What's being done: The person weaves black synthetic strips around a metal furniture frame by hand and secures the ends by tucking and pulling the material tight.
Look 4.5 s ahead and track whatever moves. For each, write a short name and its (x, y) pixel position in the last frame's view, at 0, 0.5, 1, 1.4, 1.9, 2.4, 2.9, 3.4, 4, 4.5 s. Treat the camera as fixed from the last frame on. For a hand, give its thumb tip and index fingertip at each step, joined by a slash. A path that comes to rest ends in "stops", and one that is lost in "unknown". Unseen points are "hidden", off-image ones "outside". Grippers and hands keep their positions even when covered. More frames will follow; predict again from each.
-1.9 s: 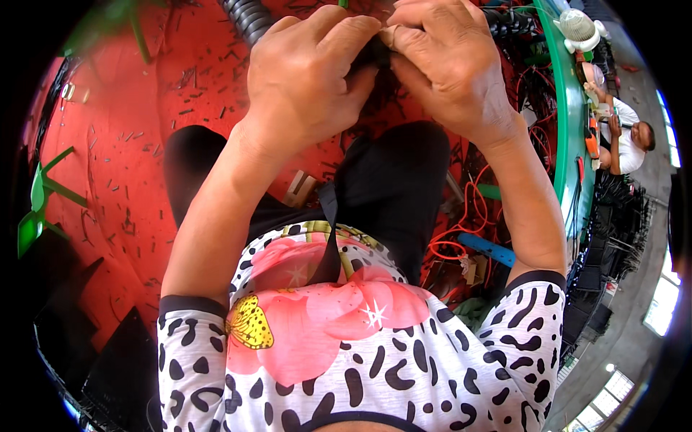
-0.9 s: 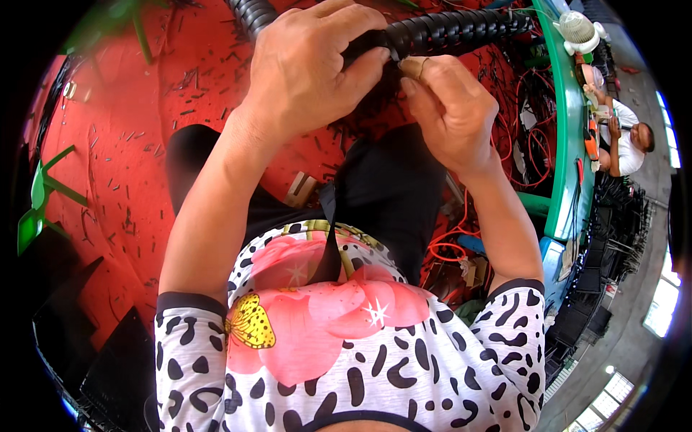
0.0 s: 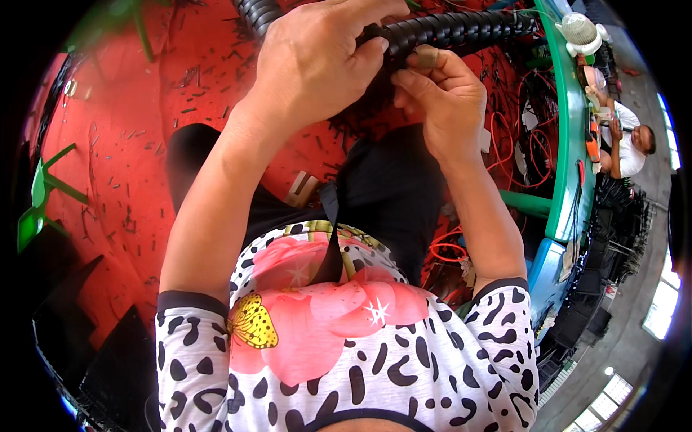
black woven furniture frame: (391, 43) (360, 77) (358, 70) (371, 65) (380, 72) (362, 74) (363, 79) (346, 80) (314, 73) (307, 85)
black synthetic strip: (394, 65) (386, 49) hidden hidden hidden hidden hidden hidden hidden hidden
left hand: (386, 28)/(407, 5) (364, 49)/(381, 30) (345, 48)/(360, 33) (343, 42)/(355, 30) (339, 45)/(352, 44) (326, 45)/(342, 42) (340, 47)/(339, 25) (329, 67)/(336, 21) (311, 58)/(347, 55) (333, 71)/(366, 72)
right hand: (396, 71)/(404, 51) (383, 55)/(388, 45) (389, 47)/(404, 23) (400, 30)/(402, 9) (388, 34)/(389, 10) (376, 38)/(378, 10) (355, 54)/(381, 13) (353, 54)/(374, 17) (354, 67)/(381, 27) (366, 81)/(388, 42)

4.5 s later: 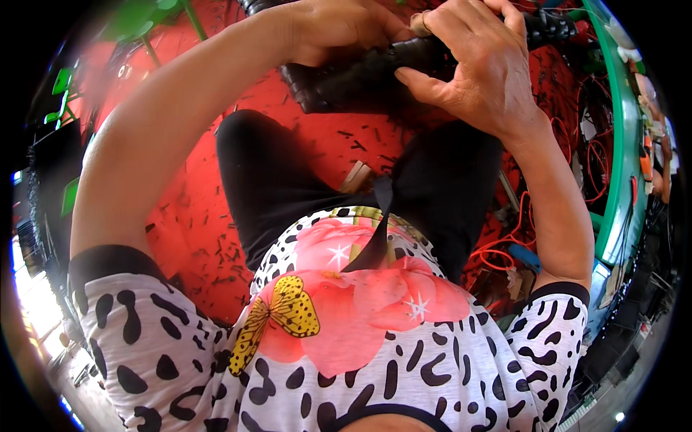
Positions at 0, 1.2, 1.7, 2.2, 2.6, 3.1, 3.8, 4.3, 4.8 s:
black woven furniture frame: (357, 73) (366, 106) (369, 98) (372, 110) (352, 122) (344, 109) (294, 16) (279, 54) (310, 67)
left hand: (383, 62)/(416, 63) (407, 89)/(425, 97) (404, 68)/(414, 74) (409, 86)/(424, 88) (402, 88)/(422, 83) (371, 85)/(389, 82) (332, 71)/(337, 65) (282, 110)/(284, 107) (296, 99)/(305, 78)
right hand: (413, 71)/(430, 32) (411, 101)/(462, 60) (414, 88)/(465, 57) (413, 98)/(464, 65) (399, 112)/(439, 68) (389, 100)/(425, 59) (366, 99)/(378, 31) (459, 88)/(489, 43) (471, 106)/(470, 66)

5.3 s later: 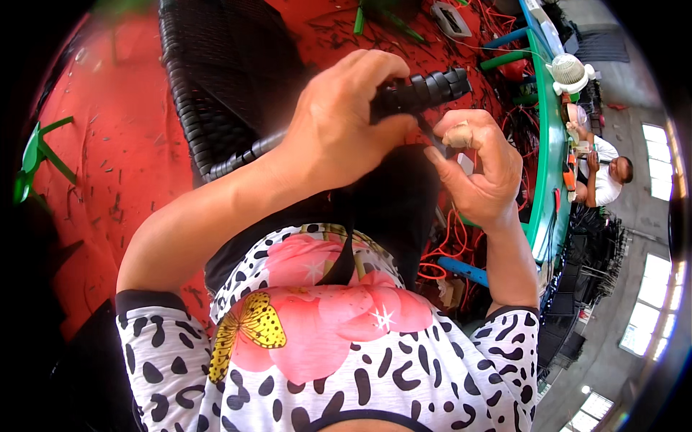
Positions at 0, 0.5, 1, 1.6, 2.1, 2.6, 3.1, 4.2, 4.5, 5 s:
black woven furniture frame: (254, 92) (245, 94) (246, 99) (255, 100) (252, 102) (249, 102) (249, 106) (250, 106) (255, 109) (256, 108)
black synthetic strip: (428, 132) (427, 127) (415, 121) (429, 101) (400, 97) (395, 103) (396, 110) (396, 95) (403, 101) (421, 119)
left hand: (394, 122)/(402, 71) (389, 118)/(401, 97) (406, 123)/(414, 108) (403, 129)/(402, 120) (388, 125)/(382, 120) (389, 126)/(381, 124) (386, 132)/(378, 128) (391, 110)/(399, 84) (393, 113)/(412, 85) (399, 109)/(419, 86)
right hand: (429, 147)/(442, 138) (427, 141)/(454, 141) (432, 108)/(451, 85) (438, 74)/(431, 57) (417, 84)/(409, 73) (415, 98)/(395, 95) (403, 100)/(394, 95) (415, 97)/(415, 91) (426, 113)/(435, 108) (445, 127)/(441, 116)

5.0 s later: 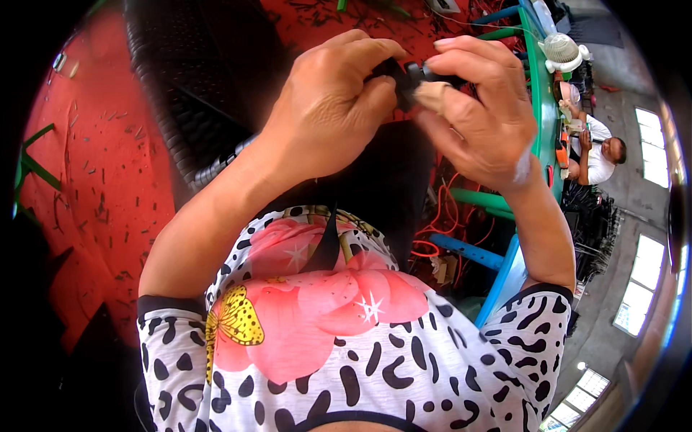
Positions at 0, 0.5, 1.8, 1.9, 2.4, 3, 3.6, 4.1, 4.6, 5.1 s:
black woven furniture frame: (222, 86) (224, 84) (213, 82) (214, 80) (222, 48) (230, 51) (231, 51) (215, 50) (206, 40) (215, 45)
black synthetic strip: (404, 89) (415, 105) (398, 115) (391, 113) (377, 100) (370, 96) (361, 65) (369, 70) (365, 82) (393, 82)
left hand: (379, 77)/(402, 52) (380, 87)/(397, 65) (371, 113)/(401, 93) (368, 114)/(399, 95) (354, 101)/(357, 91) (346, 94)/(354, 87) (350, 85)/(361, 20) (352, 86)/(367, 42) (357, 74)/(374, 82) (368, 98)/(391, 91)
right hand: (432, 95)/(427, 82) (425, 128)/(433, 120) (396, 118)/(419, 99) (389, 119)/(412, 103) (389, 106)/(386, 90) (379, 109)/(380, 97) (415, 76)/(456, 24) (377, 90)/(397, 30) (380, 98)/(409, 33) (393, 89)/(413, 38)

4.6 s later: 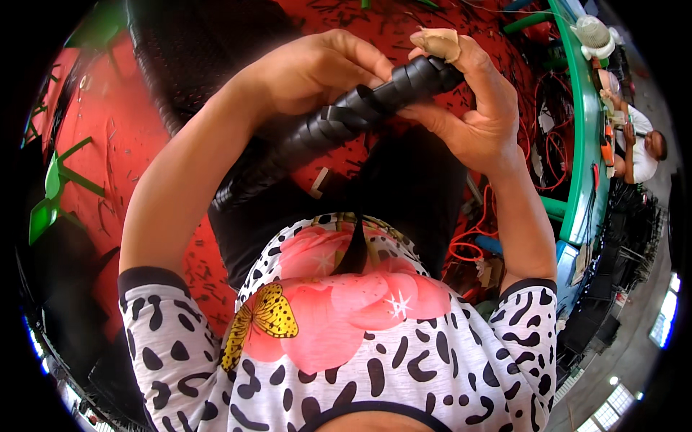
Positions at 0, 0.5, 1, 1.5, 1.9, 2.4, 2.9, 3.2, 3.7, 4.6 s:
black woven furniture frame: (216, 70) (225, 74) (226, 86) (227, 84) (235, 78) (229, 74) (221, 81) (223, 73) (216, 96) (207, 115)
black synthetic strip: (384, 92) (410, 90) (423, 113) (416, 101) (410, 102) (414, 95) (433, 89) (416, 110) (365, 168) (411, 167)
left hand: (374, 84)/(393, 90) (383, 111)/(411, 99) (396, 116)/(412, 115) (379, 101)/(412, 109) (379, 111)/(408, 108) (395, 107)/(433, 82) (405, 104)/(445, 70) (400, 123)/(426, 114) (352, 180)/(382, 181) (394, 164)/(429, 150)
right hand: (400, 107)/(417, 37) (412, 97)/(417, 43) (412, 146)/(450, 48) (394, 151)/(433, 55) (390, 150)/(426, 63) (392, 142)/(439, 47) (406, 124)/(448, 42) (393, 145)/(428, 65) (354, 199)/(369, 139) (370, 213)/(417, 130)

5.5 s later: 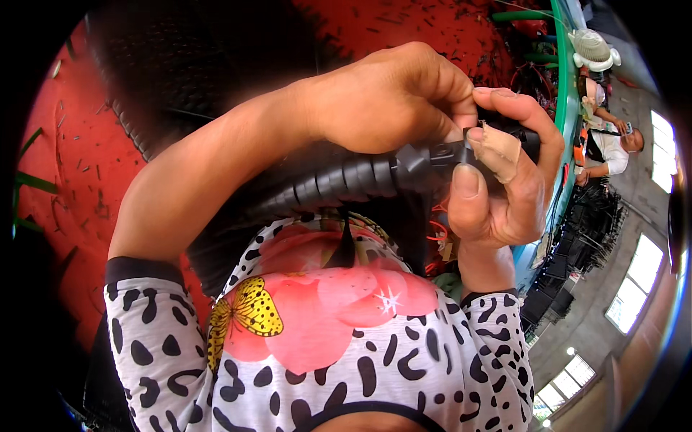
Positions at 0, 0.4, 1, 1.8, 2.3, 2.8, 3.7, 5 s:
black woven furniture frame: (205, 76) (204, 75) (227, 76) (232, 77) (236, 77) (230, 71) (226, 78) (255, 106)
black synthetic strip: (467, 143) (448, 140) (467, 134) (473, 125) (473, 124) (477, 116) (460, 160) (450, 127)
left hand: (455, 140)/(465, 133) (454, 135)/(456, 135) (465, 119)/(467, 114) (465, 115)/(467, 117) (479, 109)/(470, 108) (469, 105)/(470, 105) (452, 100)/(449, 98) (438, 147)/(434, 129)
right hand: (446, 158)/(481, 120) (451, 149)/(462, 125) (482, 149)/(484, 118) (483, 147)/(489, 116) (487, 141)/(492, 116) (480, 129)/(500, 105) (459, 180)/(471, 176) (489, 105)/(458, 76)

